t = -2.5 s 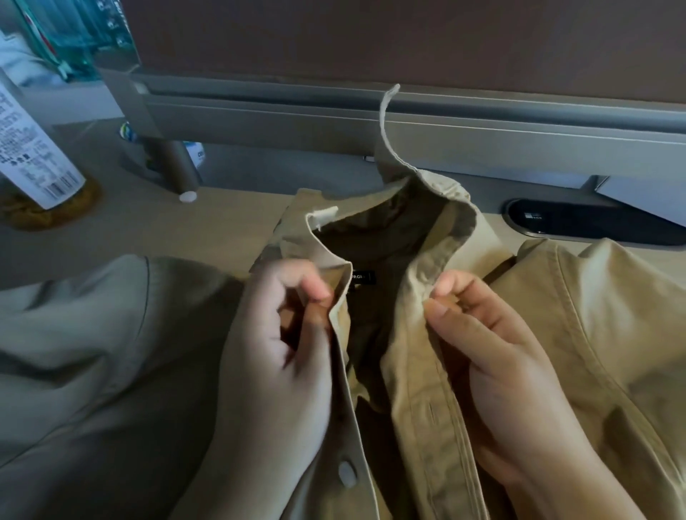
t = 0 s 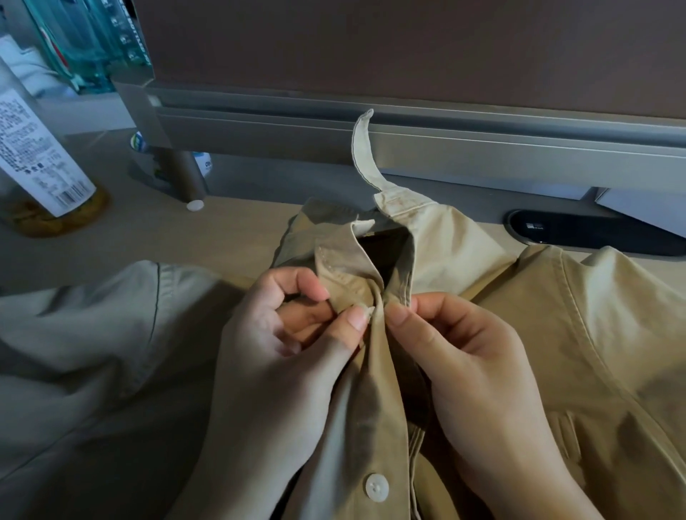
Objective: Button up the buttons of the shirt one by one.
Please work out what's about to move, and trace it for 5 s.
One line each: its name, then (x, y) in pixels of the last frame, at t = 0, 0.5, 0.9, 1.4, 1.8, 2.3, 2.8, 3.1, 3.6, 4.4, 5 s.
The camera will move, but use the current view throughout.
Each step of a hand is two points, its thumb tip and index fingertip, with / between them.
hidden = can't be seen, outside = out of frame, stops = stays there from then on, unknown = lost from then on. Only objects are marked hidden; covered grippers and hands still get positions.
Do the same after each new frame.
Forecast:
khaki button-up shirt with striped sleeves: (381, 461) (367, 458) (357, 463) (354, 464) (358, 468) (365, 466) (359, 465) (359, 461) (361, 464) outside outside
right hand: (375, 314)/(378, 330) (385, 310)/(390, 342) (368, 322)/(376, 343) (378, 318)/(363, 345) (396, 301)/(394, 353) (384, 300)/(378, 334) (342, 325)/(363, 324) (359, 338)/(365, 326) (355, 312)/(357, 318) (396, 366)/(391, 354) unknown

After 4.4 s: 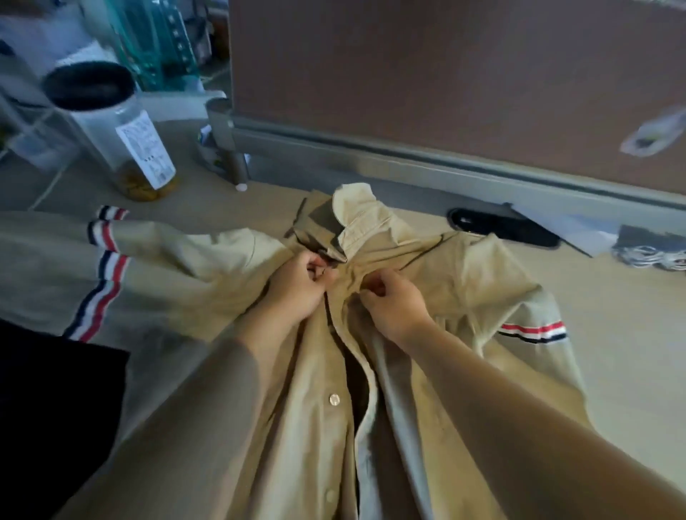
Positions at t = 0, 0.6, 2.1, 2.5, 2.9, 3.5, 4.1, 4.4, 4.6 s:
khaki button-up shirt with striped sleeves: (348, 418) (352, 498) outside outside outside outside outside outside outside
left hand: (337, 274)/(328, 267) outside outside outside outside outside outside outside outside
right hand: (366, 289)/(364, 284) outside outside outside outside outside outside outside outside

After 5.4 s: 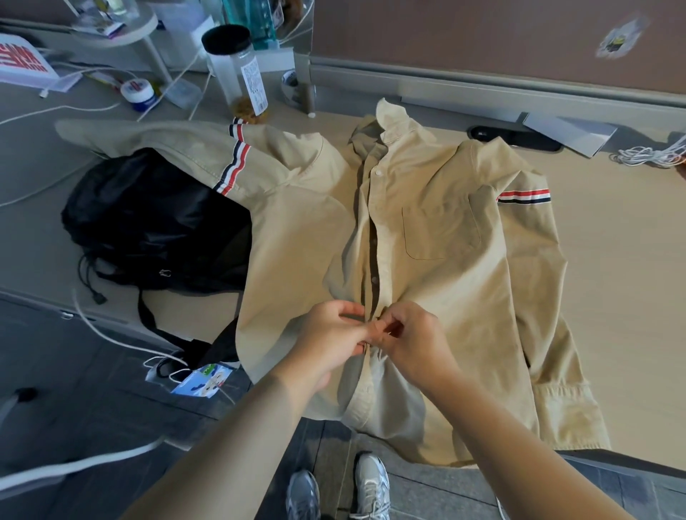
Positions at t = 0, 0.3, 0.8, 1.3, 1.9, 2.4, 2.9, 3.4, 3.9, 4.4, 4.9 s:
left hand: (384, 317)/(366, 305) (365, 316)/(361, 305) (367, 318)/(368, 302) (368, 318)/(371, 303) (365, 315)/(372, 304) stops
right hand: (366, 334)/(382, 334) (379, 327)/(373, 332) (375, 325)/(374, 322) (372, 325)/(372, 326) (368, 324)/(370, 326) (368, 326)/(369, 328) (366, 326)/(368, 329) (364, 324)/(366, 328) (366, 325)/(367, 327) (370, 312)/(371, 330) (365, 311)/(368, 329)

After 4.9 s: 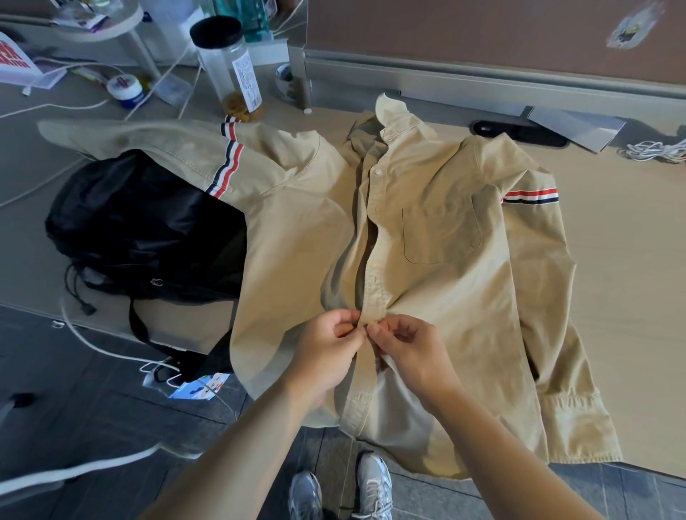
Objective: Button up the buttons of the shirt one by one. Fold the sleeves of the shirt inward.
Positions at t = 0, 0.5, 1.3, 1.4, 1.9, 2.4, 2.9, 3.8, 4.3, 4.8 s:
khaki button-up shirt with striped sleeves: (375, 270) (372, 269) (389, 273) (386, 268) (385, 244) (473, 237) (482, 257) (555, 263) (537, 268) (480, 258)
left hand: (366, 324)/(371, 315) (320, 318)/(311, 299) (498, 352)/(493, 320) (505, 355)/(504, 323) (539, 306)/(533, 270) (603, 301)/(553, 272) (624, 278)/(589, 266) outside (492, 246)/(495, 249) (289, 173)/(268, 191)
right hand: (367, 323)/(370, 341) (519, 344)/(551, 348) outside outside outside outside outside outside (607, 219)/(588, 199) (473, 234)/(472, 203)

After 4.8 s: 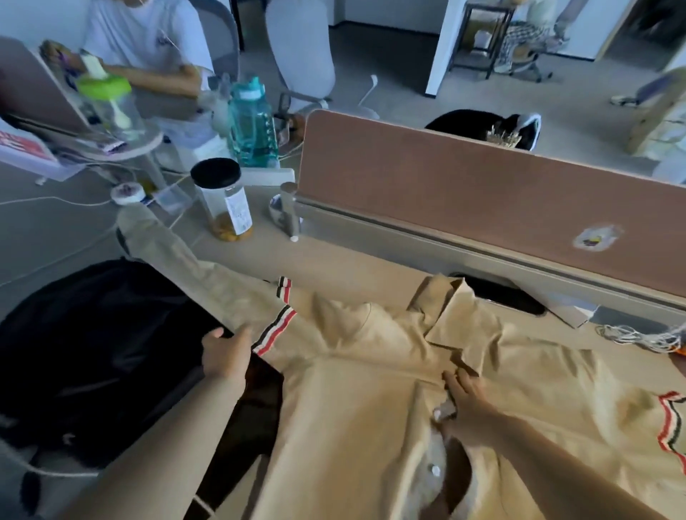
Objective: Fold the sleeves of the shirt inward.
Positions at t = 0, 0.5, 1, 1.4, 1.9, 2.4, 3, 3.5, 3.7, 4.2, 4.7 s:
khaki button-up shirt with striped sleeves: (439, 456) (407, 392) (374, 377) (388, 383) (323, 375) (297, 373) (284, 375) (372, 436) (404, 469) (417, 483) (422, 410)
left hand: (250, 322)/(228, 331) (204, 270)/(210, 272) (51, 255)/(120, 251) unknown
right hand: (438, 414)/(441, 370) (339, 373)/(346, 339) (338, 388)/(348, 350) (329, 395)/(348, 349) (208, 357)/(209, 331) (167, 383)/(171, 372) (184, 301)/(196, 282) (298, 366)/(325, 346) (391, 377)/(403, 358) (466, 459)/(499, 423) (450, 291)/(454, 283)

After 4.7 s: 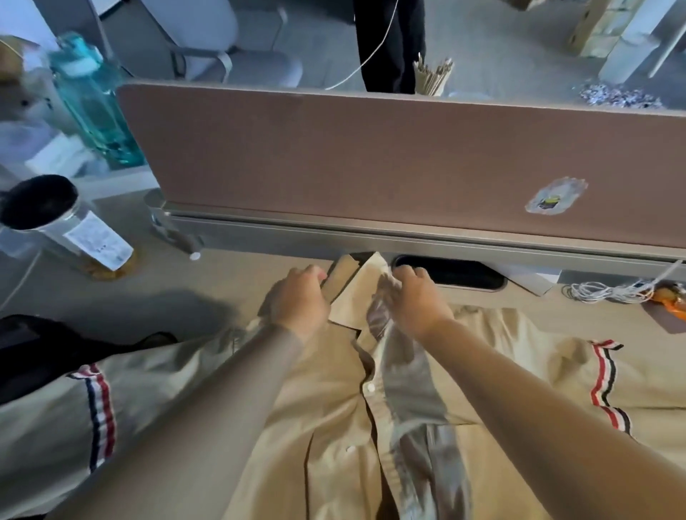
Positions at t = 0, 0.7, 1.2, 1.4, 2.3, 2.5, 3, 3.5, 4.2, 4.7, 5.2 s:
khaki button-up shirt with striped sleeves: (375, 456) (374, 421) (372, 426) (375, 463) outside outside outside outside outside (155, 505) outside
left hand: (322, 293)/(322, 278) (314, 277)/(311, 283) (324, 285)/(327, 281) (327, 361)/(335, 345) outside outside outside outside outside outside outside
right hand: (390, 293)/(395, 278) (406, 282)/(411, 288) (387, 297)/(390, 275) (381, 345)/(385, 311) outside outside outside outside outside outside outside

